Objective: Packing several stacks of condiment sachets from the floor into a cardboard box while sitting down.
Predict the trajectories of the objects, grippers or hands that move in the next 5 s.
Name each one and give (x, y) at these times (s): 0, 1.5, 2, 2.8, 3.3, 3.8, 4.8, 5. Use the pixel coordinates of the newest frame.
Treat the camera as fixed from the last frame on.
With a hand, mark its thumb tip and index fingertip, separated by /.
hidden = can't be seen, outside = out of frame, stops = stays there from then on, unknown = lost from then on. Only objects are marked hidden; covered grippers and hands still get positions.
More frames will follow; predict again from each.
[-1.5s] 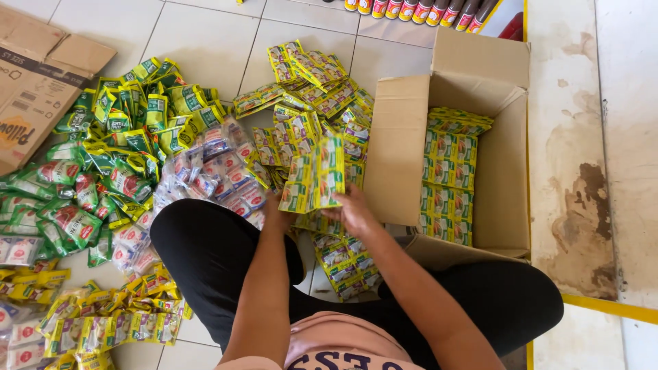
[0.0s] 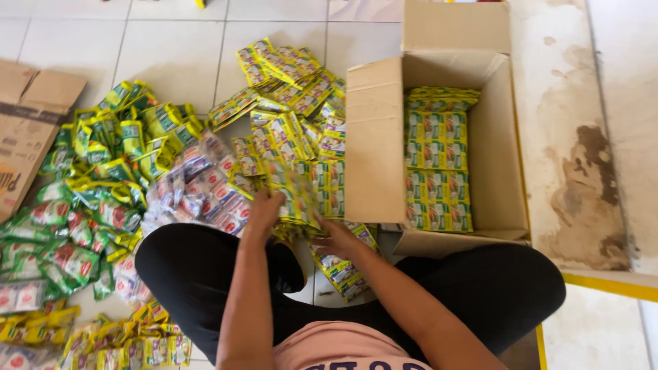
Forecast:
yellow-green sachet stack: (291, 195) (455, 189) (445, 190) (443, 186) (446, 182) (466, 193) stops
yellow-green sachet stack: (327, 187) (327, 187) (327, 187) (327, 187) (327, 187) (327, 187) (336, 179) (341, 180)
left hand: (282, 195)/(280, 196) (446, 191)/(433, 182) (441, 196)/(429, 188) (440, 201)/(430, 198) (435, 211)/(425, 198) (458, 194)/(462, 180) (332, 205)/(326, 202) (330, 203)/(325, 202)
right hand: (321, 217)/(316, 223) (482, 186)/(487, 179) (473, 193)/(475, 190) (484, 196)/(483, 197) (490, 201)/(486, 201) (471, 195)/(467, 195) (349, 233)/(350, 217) (351, 227)/(356, 212)

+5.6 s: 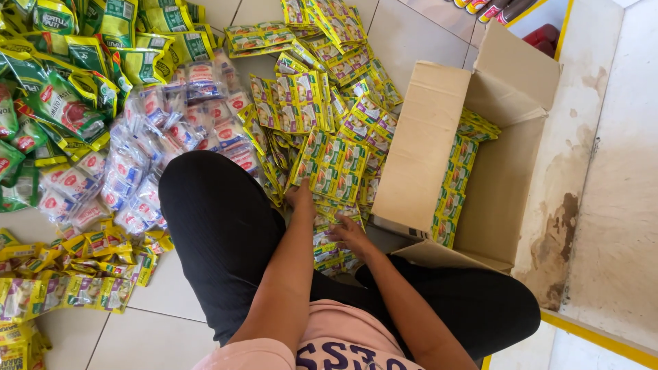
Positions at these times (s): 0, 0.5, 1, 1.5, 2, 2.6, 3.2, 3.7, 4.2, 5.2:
yellow-green sachet stack: (332, 168) (339, 164) (338, 182) (332, 197) (339, 202) (308, 207) (476, 221) (534, 197) (467, 183) (453, 175)
left hand: (307, 177)/(307, 184) (320, 176)/(313, 176) (342, 208)/(338, 203) (343, 210)/(337, 209) (308, 187)/(302, 187) (280, 187)/(287, 186) (418, 209)/(395, 181) (496, 212)/(487, 204) (441, 189)/(435, 179) (454, 204)/(449, 181)
right hand: (331, 225)/(336, 215) (334, 220)/(335, 212) (354, 203)/(344, 205) (361, 209)/(365, 198) (368, 219)/(361, 201) (338, 282)/(345, 243) (509, 253)/(510, 232) (561, 221)/(561, 209) (482, 202)/(477, 196) (440, 201)/(433, 197)

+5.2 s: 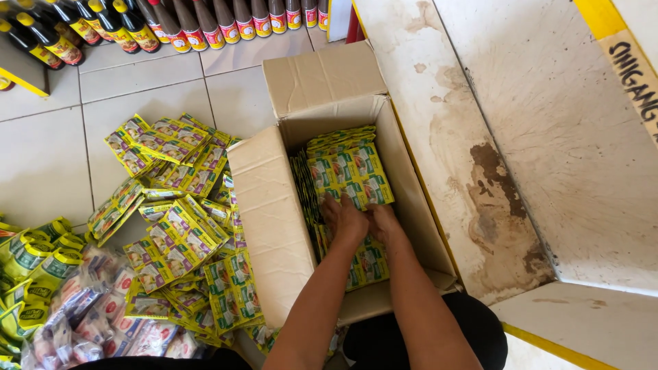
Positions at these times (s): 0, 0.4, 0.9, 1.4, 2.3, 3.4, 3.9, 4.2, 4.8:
yellow-green sachet stack: (352, 177) (349, 181) (345, 183) (342, 199) stops
yellow-green sachet stack: (234, 290) (234, 290) (234, 290) (234, 290) (251, 282) (270, 283) (211, 283) (162, 310) (206, 321)
left hand: (359, 212)/(341, 193) (358, 231)/(342, 213) (355, 237)/(340, 213) (336, 264)/(333, 233) (252, 300)/(225, 289) (249, 301)/(241, 296) (215, 297)/(211, 287) (163, 320)/(159, 310) outside/(186, 335)
right hand: (367, 203)/(361, 202) (374, 207)/(369, 203) (368, 206)/(372, 207) (358, 178)/(365, 166) (273, 315)/(277, 290) (306, 305)/(313, 294) (281, 311)/(285, 301) (232, 340)/(219, 338) (266, 352)/(242, 315)

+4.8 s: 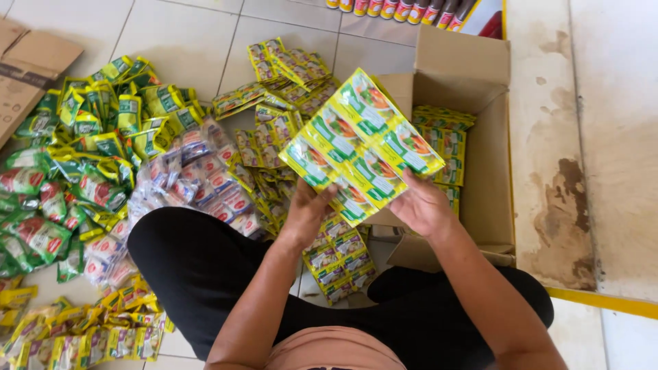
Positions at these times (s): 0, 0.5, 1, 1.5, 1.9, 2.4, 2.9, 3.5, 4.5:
yellow-green sachet stack: (360, 147) (465, 164) (468, 171) (468, 187) (491, 184) (545, 185) (485, 185) (444, 208) (423, 211)
left hand: (334, 188)/(322, 164) (433, 182)/(427, 161) (436, 184)/(431, 169) (434, 183)/(434, 174) (443, 186)/(444, 185) (456, 184)/(454, 175) (452, 187)/(449, 179) (418, 213)/(406, 204) (413, 213)/(411, 185)
right hand: (408, 170)/(390, 151) (498, 189)/(496, 177) (500, 199)/(499, 181) (507, 192)/(510, 182) (522, 177)/(531, 176) (572, 176)/(573, 144) (520, 172)/(523, 169) (468, 201)/(470, 183) (434, 212)/(435, 208)

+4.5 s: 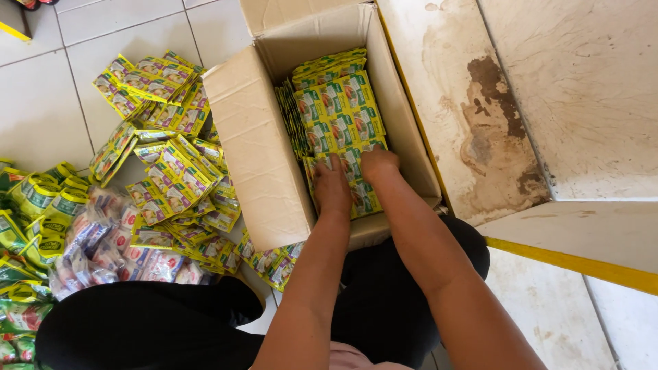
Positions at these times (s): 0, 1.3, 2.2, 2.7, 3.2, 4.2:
yellow-purple sachet stack: (225, 174) (225, 174) (225, 174) (255, 157) (275, 173) (246, 194)
left hand: (343, 186)/(327, 157) (265, 214)/(266, 203) (297, 237)/(294, 226) (286, 198)/(278, 195) (275, 193)/(271, 202) (216, 208)/(195, 203)
right hand: (369, 169)/(371, 161) (317, 168)/(320, 162) (263, 222)/(267, 209) (264, 147)/(266, 128) (300, 151)/(301, 135) (284, 163)/(279, 161)

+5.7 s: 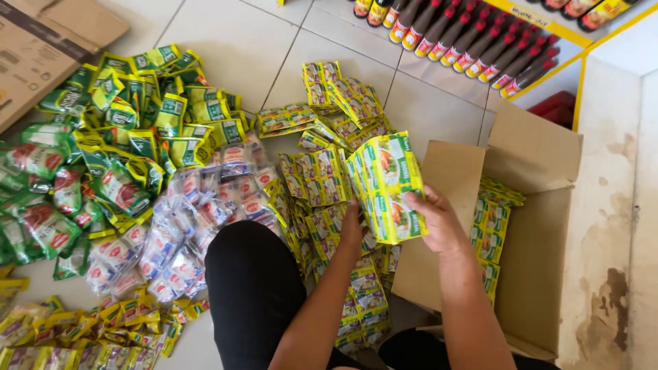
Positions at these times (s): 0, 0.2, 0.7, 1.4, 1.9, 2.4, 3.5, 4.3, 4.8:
long yellow-green sachet strip: (387, 188) (395, 184) (397, 172) (384, 192) (380, 188) (368, 199) (400, 196) (437, 208) (427, 229)
left hand: (352, 200)/(360, 197) (358, 208)/(361, 201) (375, 260)/(351, 213) (347, 229)/(363, 217) (329, 222)/(348, 208) (319, 209)/(304, 175) (396, 264)/(388, 209) (340, 233)/(342, 221) (338, 218)/(336, 216)
right hand: (410, 197)/(401, 187) (423, 202)/(413, 190) (442, 214)/(429, 192) (426, 224)/(418, 200) (430, 221)/(425, 201) (420, 223)/(411, 210) (419, 216)/(427, 187) (566, 230)/(530, 203) (536, 236)/(523, 220)

